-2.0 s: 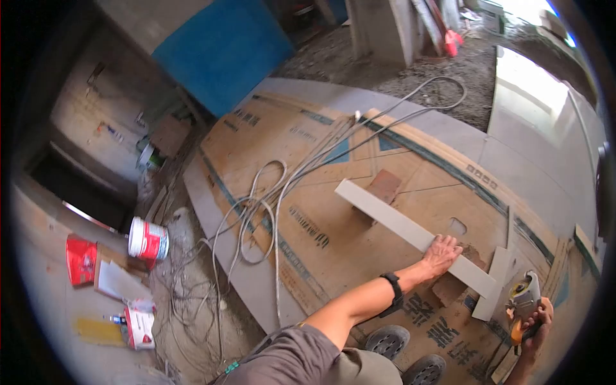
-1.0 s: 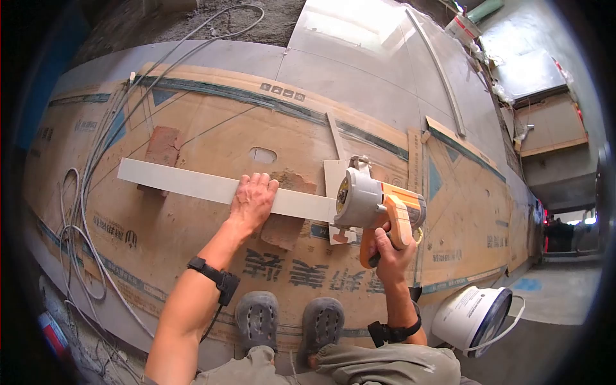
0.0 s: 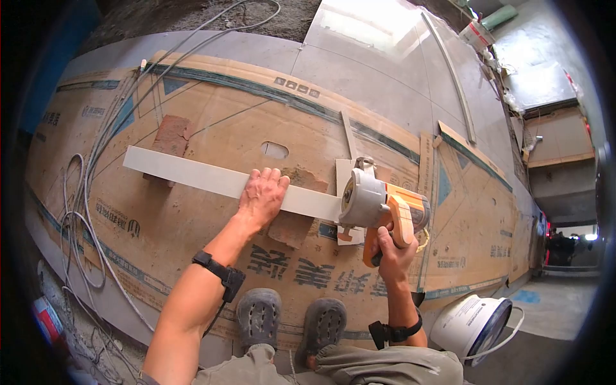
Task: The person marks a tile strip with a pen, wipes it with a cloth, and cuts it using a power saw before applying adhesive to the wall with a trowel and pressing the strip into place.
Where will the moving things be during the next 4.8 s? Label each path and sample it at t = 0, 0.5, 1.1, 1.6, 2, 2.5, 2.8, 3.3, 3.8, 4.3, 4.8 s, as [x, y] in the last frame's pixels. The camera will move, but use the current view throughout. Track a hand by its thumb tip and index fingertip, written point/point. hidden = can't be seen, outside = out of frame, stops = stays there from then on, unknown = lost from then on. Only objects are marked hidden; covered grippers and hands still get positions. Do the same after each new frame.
orange and grey power saw: [380, 206] [379, 206] [378, 207] [376, 206] [376, 206] [373, 206] [372, 207] [371, 207] [370, 208] stops

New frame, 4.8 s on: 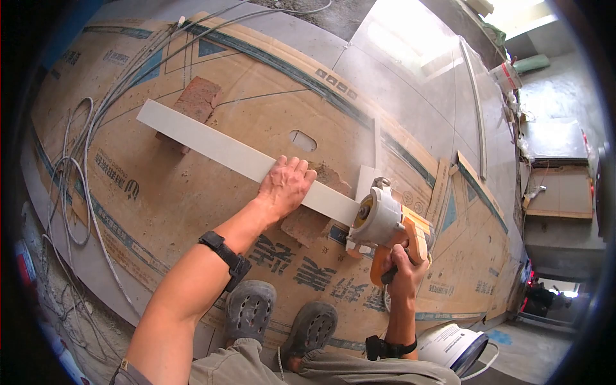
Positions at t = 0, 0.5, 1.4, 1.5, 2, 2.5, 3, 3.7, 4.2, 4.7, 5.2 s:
orange and grey power saw: [390, 223] [390, 223] [390, 225] [391, 225] [390, 224] [390, 225] [389, 229] [396, 225] [398, 216] [393, 228] [425, 248]
right hand: [398, 245]/[400, 246] [399, 246]/[401, 245] [399, 246]/[401, 245] [399, 246]/[401, 246] [399, 246]/[401, 246] [398, 248]/[402, 246] [397, 250]/[400, 248] [402, 246]/[404, 245] [406, 235]/[407, 235] [399, 248]/[402, 246] [433, 269]/[432, 256]

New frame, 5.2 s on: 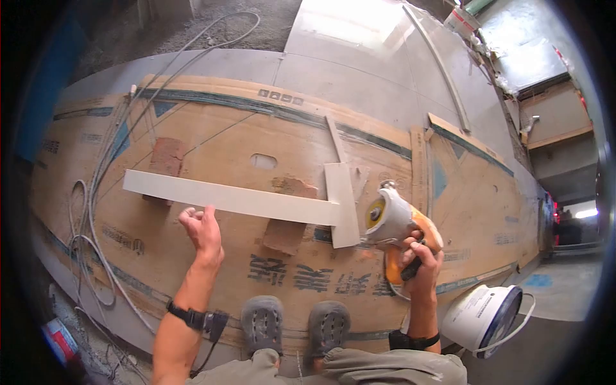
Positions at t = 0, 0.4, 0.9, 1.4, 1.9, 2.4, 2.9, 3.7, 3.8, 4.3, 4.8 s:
long cream tile strip: [229, 198] [218, 199] [205, 193] [260, 265] [271, 255] [273, 251] [284, 257] [280, 262] stops
orange and grey power saw: [402, 225] [406, 233] [413, 230] [408, 219] [399, 209] [399, 203] [393, 203] [389, 208] stops
left hand: [214, 204]/[206, 202] [190, 190]/[194, 195] [222, 216]/[205, 206] [267, 281]/[250, 271] [285, 260]/[260, 232] [279, 262]/[268, 245] [289, 269]/[276, 255] stops
right hand: [416, 244]/[414, 231] [424, 250]/[421, 238] [431, 250]/[428, 237] [429, 237]/[428, 228] [416, 226]/[415, 219] [406, 217]/[406, 214] [411, 216]/[410, 213] [414, 224]/[413, 219] stops

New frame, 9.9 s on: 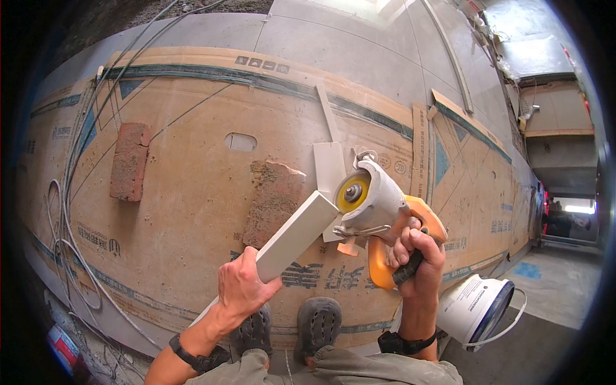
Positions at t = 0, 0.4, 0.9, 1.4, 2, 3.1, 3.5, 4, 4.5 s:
long cream tile strip: [267, 269] [266, 269] [266, 269] [266, 269] [265, 266] [250, 251] [248, 250] [244, 251] [240, 253]
orange and grey power saw: [386, 210] [386, 210] [385, 210] [385, 209] [394, 207] [366, 227] [360, 222] [354, 215] [348, 219]
left hand: [275, 274]/[258, 261] [276, 275]/[259, 261] [276, 275]/[259, 261] [276, 275]/[259, 261] [275, 274]/[258, 259] [267, 252]/[249, 226] [268, 250]/[250, 218] stops
right hand: [416, 230]/[414, 224] [416, 230]/[413, 224] [415, 230]/[415, 225] [414, 230]/[413, 224] [425, 228]/[419, 214] [371, 263]/[376, 256] [366, 257]/[371, 250] [361, 253]/[366, 247] [362, 254]/[366, 248]

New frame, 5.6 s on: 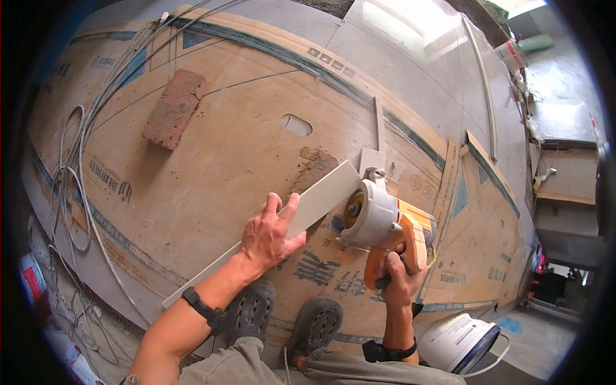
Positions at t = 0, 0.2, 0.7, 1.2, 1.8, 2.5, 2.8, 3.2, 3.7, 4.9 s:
long cream tile strip: [268, 232] [267, 232] [267, 233] [266, 233] [267, 233] [266, 233] [268, 231] [277, 224] [279, 226] [276, 207]
orange and grey power saw: [384, 220] [384, 220] [384, 219] [384, 219] [383, 218] [383, 218] [388, 219] [408, 216] [417, 205] [404, 165]
left hand: [302, 235]/[295, 196] [301, 235]/[294, 197] [301, 235]/[294, 195] [301, 235]/[295, 195] [301, 235]/[295, 196] [301, 235]/[294, 196] [301, 234]/[292, 193] [303, 232]/[292, 191] [306, 233]/[293, 192] [287, 207]/[295, 190]
right hand: [392, 255]/[396, 249] [393, 255]/[396, 248] [393, 255]/[395, 249] [393, 253]/[395, 248] [392, 252]/[395, 246] [391, 251]/[394, 245] [400, 254]/[404, 236] [418, 250]/[418, 234] [433, 237]/[431, 231] [427, 202]/[425, 191]

